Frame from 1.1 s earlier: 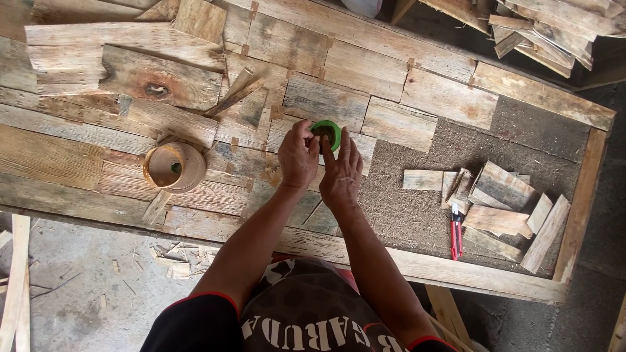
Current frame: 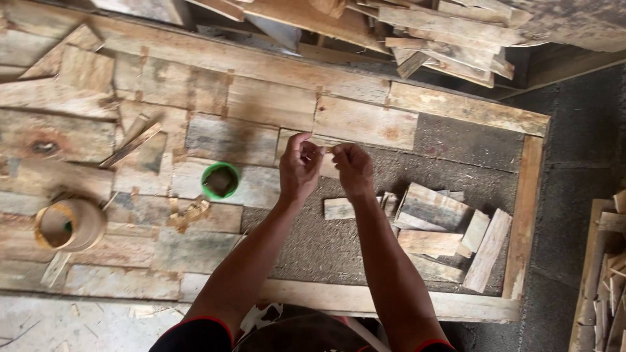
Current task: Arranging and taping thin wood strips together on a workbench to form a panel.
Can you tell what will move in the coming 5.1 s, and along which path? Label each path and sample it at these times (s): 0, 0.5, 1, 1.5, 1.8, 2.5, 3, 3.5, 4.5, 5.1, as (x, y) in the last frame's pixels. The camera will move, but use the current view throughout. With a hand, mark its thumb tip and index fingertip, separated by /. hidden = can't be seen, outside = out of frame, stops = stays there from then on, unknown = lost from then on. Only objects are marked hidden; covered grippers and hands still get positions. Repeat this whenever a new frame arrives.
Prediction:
small brown tape piece: (328, 150) (416, 81) (405, 79) (401, 82) (400, 82) (399, 84) stops
left hand: (322, 148)/(310, 134) (383, 117)/(382, 101) (383, 111)/(382, 95) (389, 107)/(390, 84) (391, 109)/(390, 82) (390, 110)/(386, 87) (394, 111)/(391, 83) (391, 106)/(385, 81) (331, 280)/(325, 259) (224, 299)/(225, 299)
right hand: (336, 149)/(333, 152) (412, 86)/(412, 90) (402, 82)/(403, 91) (394, 85)/(398, 93) (397, 84)/(399, 90) (398, 87)/(408, 91) (397, 93)/(407, 93) (402, 90)/(412, 87) (409, 97)/(414, 87) (301, 241)/(300, 223)

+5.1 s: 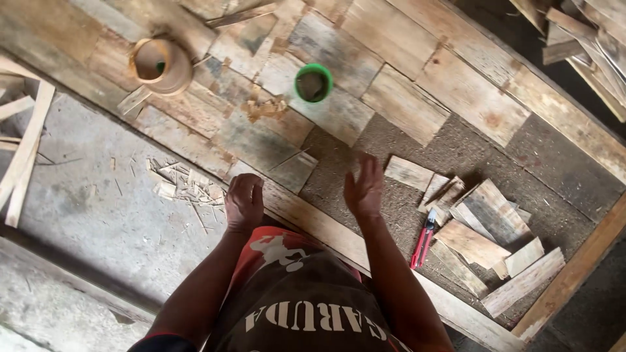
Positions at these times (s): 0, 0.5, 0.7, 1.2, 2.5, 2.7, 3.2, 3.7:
small brown tape piece: hidden hidden (258, 107) (262, 119) (318, 89) (322, 88) (330, 94) (320, 90)
left hand: (259, 181)/(259, 181) (209, 183)/(210, 189) (196, 179)/(199, 184) (234, 143)/(239, 145) (313, 84)/(303, 68) (324, 84)/(306, 73) (310, 75)/(300, 66) (320, 86)/(314, 62)
right hand: (349, 167)/(359, 149) (276, 125)/(273, 115) (270, 117)/(259, 102) (263, 120)/(260, 116) (324, 91)/(341, 85) (325, 91)/(340, 88) (336, 97)/(350, 96) (337, 100)/(345, 93)

